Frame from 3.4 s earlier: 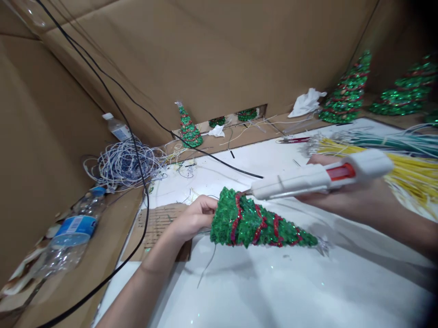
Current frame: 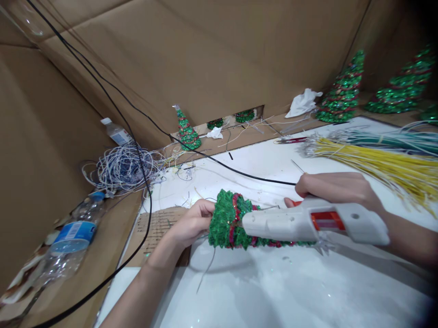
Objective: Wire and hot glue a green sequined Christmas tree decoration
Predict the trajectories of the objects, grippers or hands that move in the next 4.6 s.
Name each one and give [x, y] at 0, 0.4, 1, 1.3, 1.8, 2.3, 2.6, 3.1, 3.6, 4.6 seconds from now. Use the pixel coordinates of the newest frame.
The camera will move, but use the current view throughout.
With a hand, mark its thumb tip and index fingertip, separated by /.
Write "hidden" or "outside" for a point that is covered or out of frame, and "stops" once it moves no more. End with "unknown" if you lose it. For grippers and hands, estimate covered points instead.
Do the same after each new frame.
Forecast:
white hot glue gun with orange trigger: hidden hidden [315, 221] [315, 221] [316, 221] [317, 220] [316, 219] [317, 221] [324, 251] [293, 180]
awl with wooden handle: hidden hidden [301, 171] [300, 171] [301, 171] [300, 170] [300, 170] [301, 171] [307, 178] hidden

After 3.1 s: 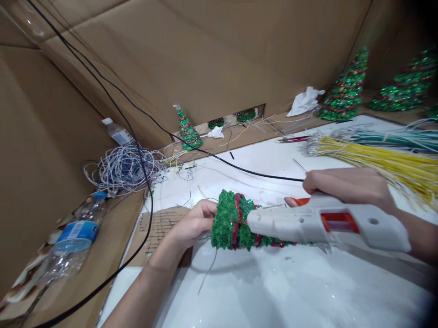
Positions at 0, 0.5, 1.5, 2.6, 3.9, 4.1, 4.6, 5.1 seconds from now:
green sequined tree with red garland and silver star: [245, 223] [246, 222] [254, 226] [255, 227] stops
white hot glue gun with orange trigger: hidden hidden [299, 180] [280, 186] [275, 185] stops
awl with wooden handle: [305, 169] [311, 177] hidden hidden [306, 171] stops
right hand: [305, 196]/[312, 200] [329, 202]/[317, 205] [310, 170]/[302, 168] [300, 176]/[289, 170] [318, 153]/[310, 146] [309, 159]/[302, 152] [302, 164]/[297, 158] [289, 188]/[282, 185]

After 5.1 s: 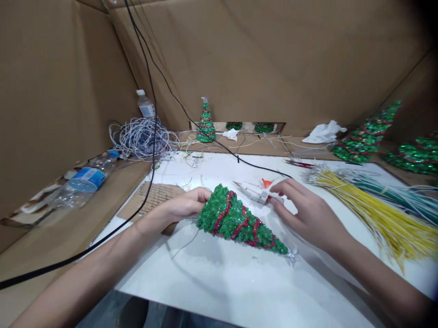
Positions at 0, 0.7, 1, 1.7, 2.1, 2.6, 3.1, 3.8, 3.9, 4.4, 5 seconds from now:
right hand: [276, 201]/[272, 196] [261, 222]/[258, 216] [261, 223]/[258, 217] stops

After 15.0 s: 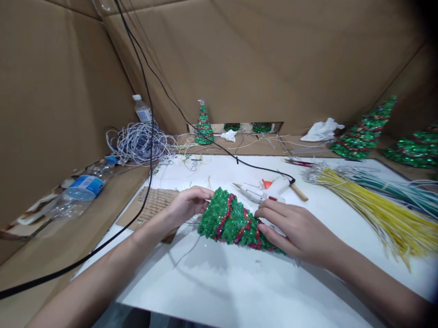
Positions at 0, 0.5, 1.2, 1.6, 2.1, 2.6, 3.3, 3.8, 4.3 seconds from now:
left hand: [210, 198]/[216, 202] [222, 203]/[215, 214] [221, 197]/[215, 207] [226, 200]/[222, 211] [226, 200]/[214, 217] stops
right hand: [262, 225]/[258, 222] [263, 226]/[258, 223] [263, 226]/[258, 223] [262, 226]/[258, 223] [263, 226]/[258, 223] [263, 225]/[258, 222] [287, 190]/[285, 188] [297, 189]/[297, 182] [297, 191]/[290, 187]

